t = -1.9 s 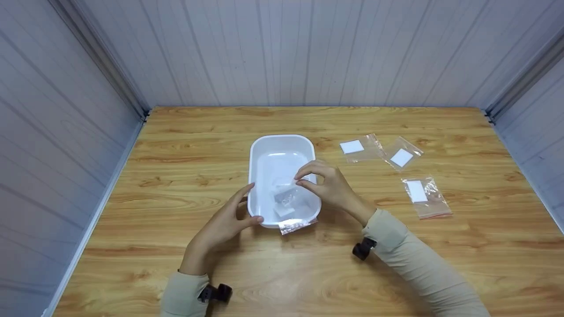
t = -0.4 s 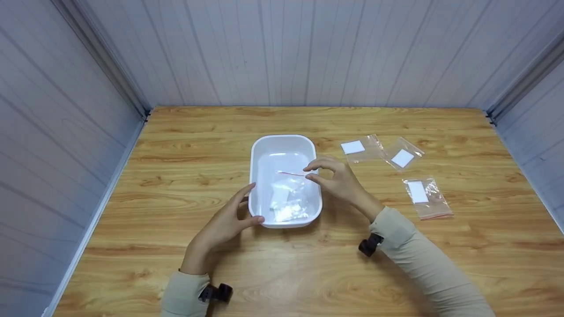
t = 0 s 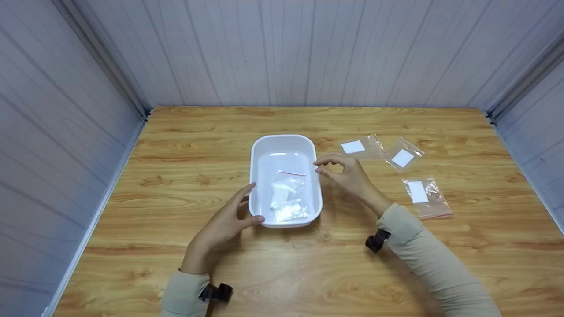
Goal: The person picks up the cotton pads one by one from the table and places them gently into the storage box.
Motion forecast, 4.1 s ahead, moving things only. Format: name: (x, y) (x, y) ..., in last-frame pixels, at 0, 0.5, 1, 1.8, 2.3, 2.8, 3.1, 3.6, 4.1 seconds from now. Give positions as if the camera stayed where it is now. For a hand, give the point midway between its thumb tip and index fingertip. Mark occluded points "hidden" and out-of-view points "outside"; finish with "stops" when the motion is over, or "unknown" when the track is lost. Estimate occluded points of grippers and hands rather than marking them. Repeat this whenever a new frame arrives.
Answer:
right hand: (313, 165) (330, 158) (345, 152) (362, 143) (364, 146) stops

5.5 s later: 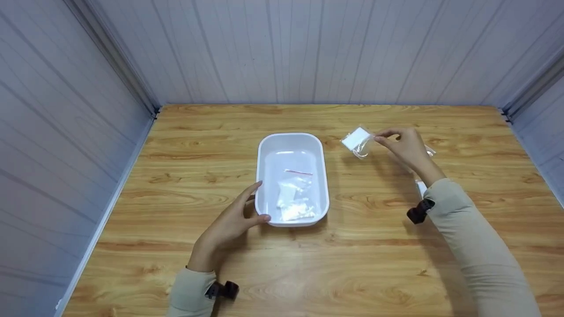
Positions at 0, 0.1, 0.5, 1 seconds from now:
cotton pad in clear zip bag: (359, 142) (357, 142) (350, 144) (334, 149)
right hand: (372, 135) (371, 136) (364, 137) (349, 142)

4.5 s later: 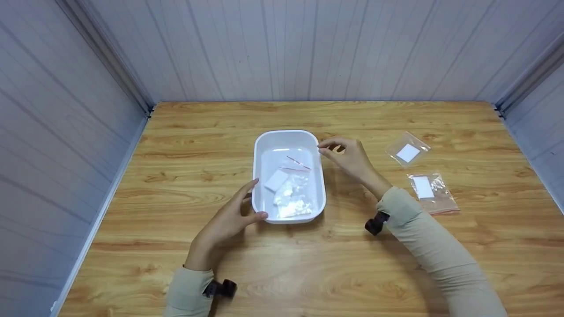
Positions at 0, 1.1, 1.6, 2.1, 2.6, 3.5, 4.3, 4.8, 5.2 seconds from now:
right hand: (316, 146) (352, 140) (369, 137) (385, 137) (392, 136) (394, 143) (392, 149) stops

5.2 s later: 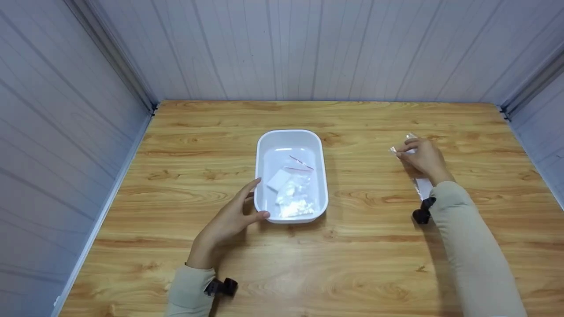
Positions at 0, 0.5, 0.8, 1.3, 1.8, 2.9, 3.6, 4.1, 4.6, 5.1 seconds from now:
cotton pad in clear zip bag: (406, 147) (407, 146) (408, 145) (406, 141) (400, 140) (379, 143) (361, 148) (344, 152) (327, 157) (308, 163)
right hand: (396, 151) (398, 147) (400, 145) (401, 142) (397, 143) (377, 148) (359, 154) (343, 160) (327, 164) (312, 170)

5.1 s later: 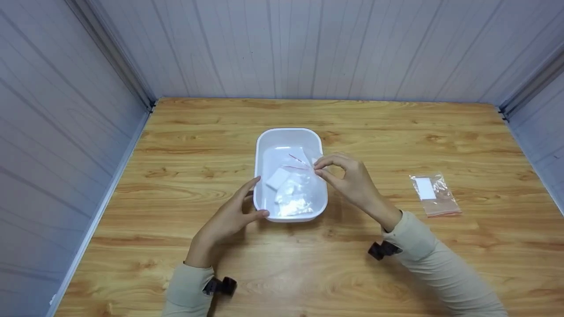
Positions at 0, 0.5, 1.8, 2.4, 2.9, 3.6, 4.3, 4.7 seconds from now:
cotton pad in clear zip bag: (308, 162) (304, 167) (303, 193) stops
right hand: (312, 169) (303, 177) (303, 181) (321, 177) (342, 177) (376, 179) (413, 181) (430, 185)

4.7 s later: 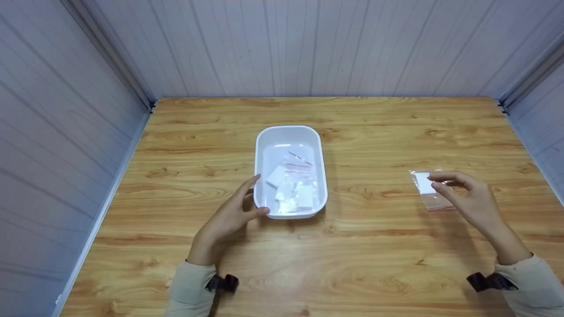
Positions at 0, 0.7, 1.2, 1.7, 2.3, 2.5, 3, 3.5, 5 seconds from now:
cotton pad in clear zip bag: (433, 190) (433, 190) (433, 190) (433, 190) (434, 190) (434, 190) (432, 190) (431, 189) (414, 183)
right hand: (429, 179) (440, 182) (441, 182) (441, 188) (444, 193) (442, 194) (438, 196) (432, 197) (419, 184)

